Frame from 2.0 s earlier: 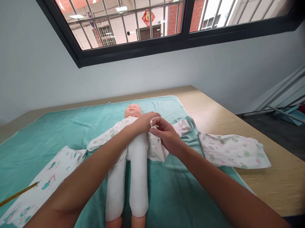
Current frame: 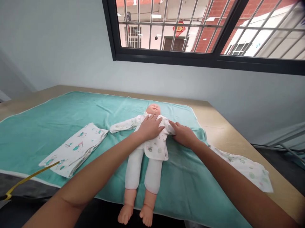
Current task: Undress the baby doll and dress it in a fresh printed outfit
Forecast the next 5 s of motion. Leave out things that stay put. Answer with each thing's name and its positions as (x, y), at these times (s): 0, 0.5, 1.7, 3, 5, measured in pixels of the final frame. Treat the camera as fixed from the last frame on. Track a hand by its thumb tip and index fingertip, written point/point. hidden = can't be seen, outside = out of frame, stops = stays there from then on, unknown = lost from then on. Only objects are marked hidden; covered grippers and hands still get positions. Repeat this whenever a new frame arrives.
white printed baby shirt: (154, 134) (147, 133) (147, 129) (152, 125) (156, 124)
white printed baby pants: (245, 168) (245, 168) (245, 168) (245, 168) (232, 169)
left hand: (164, 128)/(162, 121) (154, 124)/(160, 121) (146, 131)/(148, 123) (147, 139)/(150, 132) (142, 133)/(145, 131)
right hand: (175, 135)/(170, 122) (160, 128)/(155, 117) (148, 117)/(148, 120) (159, 145)/(159, 147) (244, 167)/(249, 166)

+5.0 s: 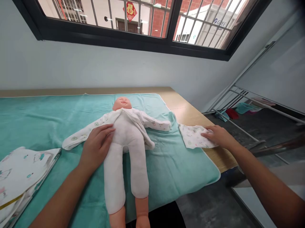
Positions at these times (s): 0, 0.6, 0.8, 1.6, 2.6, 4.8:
white printed baby shirt: (126, 120) (120, 124) stops
white printed baby pants: (196, 136) (200, 129) (204, 106) hidden hidden (124, 212)
left hand: (112, 135)/(117, 131) (112, 136)/(117, 131) (143, 125)/(148, 125) unknown
right hand: (203, 132)/(206, 130) (204, 111)/(209, 110) (188, 72)/(195, 64) unknown

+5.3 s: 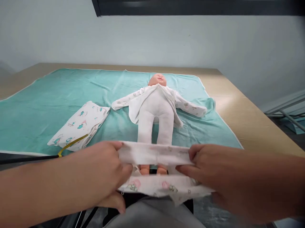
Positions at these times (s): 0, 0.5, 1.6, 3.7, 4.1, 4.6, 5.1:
white printed baby pants: (153, 156) (150, 153) (153, 122) (151, 117) (152, 116) (152, 112) (153, 111)

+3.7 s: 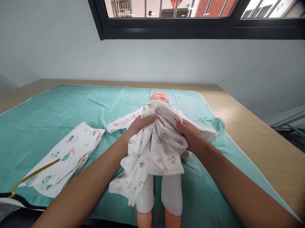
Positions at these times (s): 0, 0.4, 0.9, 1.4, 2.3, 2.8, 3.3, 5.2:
white printed baby pants: (152, 151) (154, 147) (153, 143) (154, 142) (154, 149) (154, 183) outside outside
left hand: (160, 115)/(166, 113) (165, 120)/(166, 122) (167, 126)/(165, 121) unknown
right hand: (175, 121)/(160, 124) (177, 117)/(163, 119) (178, 115)/(164, 117) (172, 134)/(163, 127) (167, 120)/(166, 120) (192, 196)/(177, 183) outside unknown

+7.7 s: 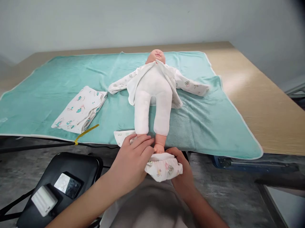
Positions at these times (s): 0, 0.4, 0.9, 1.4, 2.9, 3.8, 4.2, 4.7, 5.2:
white printed baby pants: (161, 167) (167, 163) (158, 127) (158, 129) (147, 145) (161, 162) (159, 154) (149, 162) (149, 165)
left hand: (148, 157)/(155, 152) (153, 154)/(166, 141) (166, 119)/(169, 117) (163, 116)/(164, 114) (124, 154)/(125, 151) (154, 212)/(153, 215) (130, 151)/(131, 150) (114, 160)/(113, 173) unknown
right hand: (165, 161)/(165, 158) (169, 155)/(173, 149) (176, 123)/(174, 119) (175, 124)/(172, 116) (174, 142)/(165, 141) (173, 152)/(162, 147) (176, 152)/(173, 151) (177, 155)/(182, 162) (179, 158)/(184, 167)

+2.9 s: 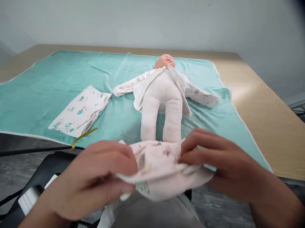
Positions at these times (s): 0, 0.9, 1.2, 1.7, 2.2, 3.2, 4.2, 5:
white printed baby pants: (160, 170) (169, 184) (168, 175) (156, 183) (156, 186) (156, 178) (151, 167) (147, 169)
left hand: (135, 182)/(136, 178) outside (134, 166)/(135, 163) (117, 177)/(114, 190) unknown
right hand: (189, 166)/(180, 165) (182, 172)/(171, 165) (188, 175)/(185, 174) (189, 179)/(195, 188) (191, 182)/(198, 194) (179, 175)/(163, 174) (164, 153)/(159, 141) (142, 174)/(140, 144)

